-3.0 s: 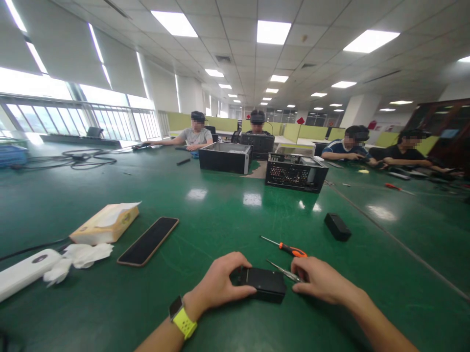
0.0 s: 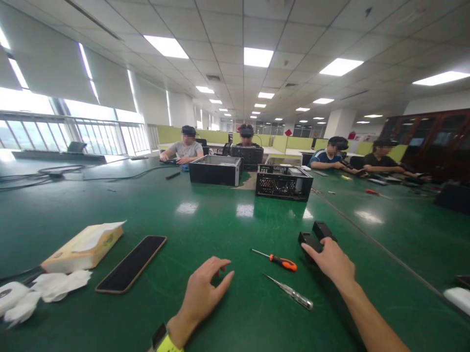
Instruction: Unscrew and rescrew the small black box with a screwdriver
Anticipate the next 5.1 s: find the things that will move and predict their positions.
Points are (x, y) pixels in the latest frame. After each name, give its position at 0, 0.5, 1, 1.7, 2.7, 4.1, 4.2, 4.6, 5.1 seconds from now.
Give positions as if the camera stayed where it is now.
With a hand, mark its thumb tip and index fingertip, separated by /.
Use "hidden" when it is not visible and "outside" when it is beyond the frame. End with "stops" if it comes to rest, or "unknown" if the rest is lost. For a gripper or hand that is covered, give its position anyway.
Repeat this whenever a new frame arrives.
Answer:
small black box: (310, 243) (297, 231) stops
small black box: (324, 232) (324, 232) (324, 235) (245, 290) (240, 299) stops
orange and black screwdriver: (278, 260) (278, 260) (278, 260) (278, 260) (283, 266) (261, 256) stops
left hand: (231, 272)/(232, 266) (231, 274)/(233, 268) (232, 276)/(235, 270) (244, 304)/(242, 270) (248, 308)/(242, 286) (249, 313)/(241, 289) stops
right hand: (307, 243)/(318, 249) (299, 258)/(299, 251) (324, 240)/(336, 238) (265, 301)/(255, 278) (295, 248)/(292, 256) (273, 250)/(260, 236) (269, 250)/(260, 236) (269, 245)/(264, 234) (268, 245)/(264, 235)

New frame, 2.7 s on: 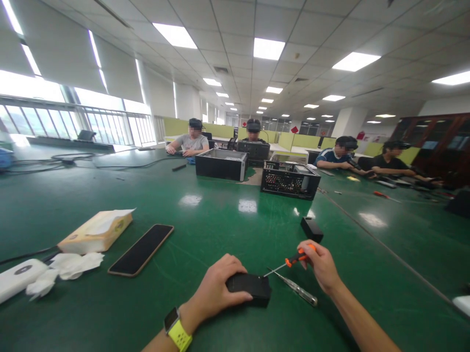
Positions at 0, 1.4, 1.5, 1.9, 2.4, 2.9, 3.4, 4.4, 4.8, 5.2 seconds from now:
orange and black screwdriver: (292, 261) (275, 249) (272, 250) (274, 249) (272, 247) (276, 252) (279, 254) (267, 264) stops
right hand: (302, 244)/(299, 252) (281, 244)/(269, 230) (278, 244)/(268, 230) (278, 239)/(273, 229) (277, 239)/(273, 229) (278, 238)/(273, 230) (280, 235)/(284, 246) (270, 243)/(272, 252) stops

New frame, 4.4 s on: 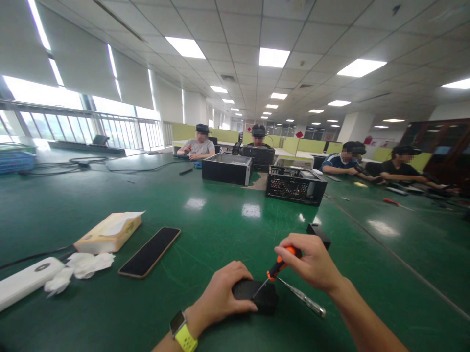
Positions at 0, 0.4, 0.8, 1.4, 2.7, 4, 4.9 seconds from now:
orange and black screwdriver: (275, 270) (276, 268) (276, 268) (275, 268) (282, 244) (283, 268) (283, 268)
clear tester screwdriver: (303, 297) (303, 297) (303, 297) (303, 297) (303, 297) (312, 313) (285, 303)
right hand: (277, 249)/(279, 258) (278, 248)/(282, 258) (278, 248)/(281, 258) (277, 251)/(277, 253) (288, 237)/(288, 239) (324, 320)/(314, 320) (289, 314)/(289, 312)

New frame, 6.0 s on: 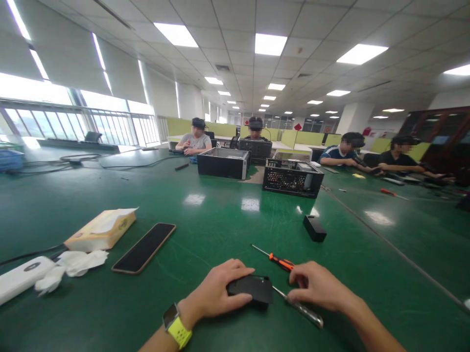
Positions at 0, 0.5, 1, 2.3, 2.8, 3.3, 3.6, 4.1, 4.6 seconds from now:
small black box: (250, 290) (252, 291) (250, 291) (250, 291) (252, 291) (250, 291) (252, 291) (288, 250) (334, 253)
clear tester screwdriver: (301, 308) (311, 336) stops
left hand: (250, 299)/(257, 272) (252, 302)/(253, 277) (254, 302)/(251, 276) (248, 308)/(251, 269) (244, 303)/(248, 277) (244, 307)/(247, 271) (243, 303)/(246, 272) (235, 262)/(239, 252) (238, 268)/(242, 259)
right hand: (290, 294)/(293, 288) (260, 311)/(259, 281) (262, 302)/(260, 278) (269, 302)/(264, 282) (265, 304)/(260, 278) (262, 305)/(258, 277) (261, 305)/(258, 276) (294, 258)/(292, 247) (327, 246)/(330, 234)

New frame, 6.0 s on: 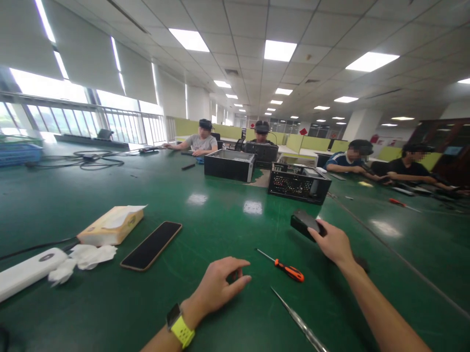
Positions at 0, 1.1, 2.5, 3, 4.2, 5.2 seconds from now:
small black box: (308, 227) (256, 294) stops
orange and black screwdriver: (283, 267) (283, 267) (302, 265) (301, 266) (288, 272) (276, 273)
clear tester screwdriver: (301, 324) (301, 305) (306, 311) stops
left hand: (249, 278)/(251, 267) (255, 303)/(253, 281) (256, 307)/(256, 283) (257, 306)/(256, 283) (258, 308)/(257, 282) (259, 310)/(257, 282)
right hand: (311, 229)/(314, 223) (298, 303)/(300, 305) (316, 253)/(311, 254) (314, 254)/(310, 257) (289, 252)/(308, 267) (285, 267)/(276, 256)

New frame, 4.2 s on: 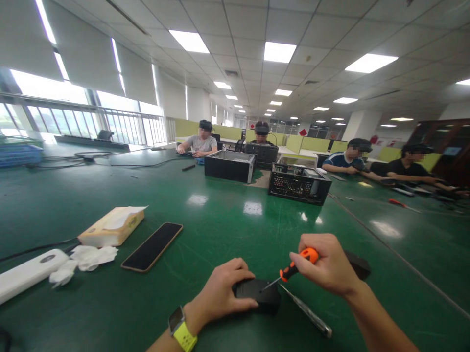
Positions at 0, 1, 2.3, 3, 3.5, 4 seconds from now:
orange and black screwdriver: (289, 272) (278, 273) (285, 246) (286, 267) stops
clear tester screwdriver: (307, 311) (307, 311) (307, 311) (302, 305) (299, 300) (298, 292)
right hand: (290, 252)/(309, 267) (286, 267)/(277, 256) (291, 244)/(291, 242) (305, 315)/(305, 307) (302, 307)/(303, 309) (290, 297)/(292, 300)

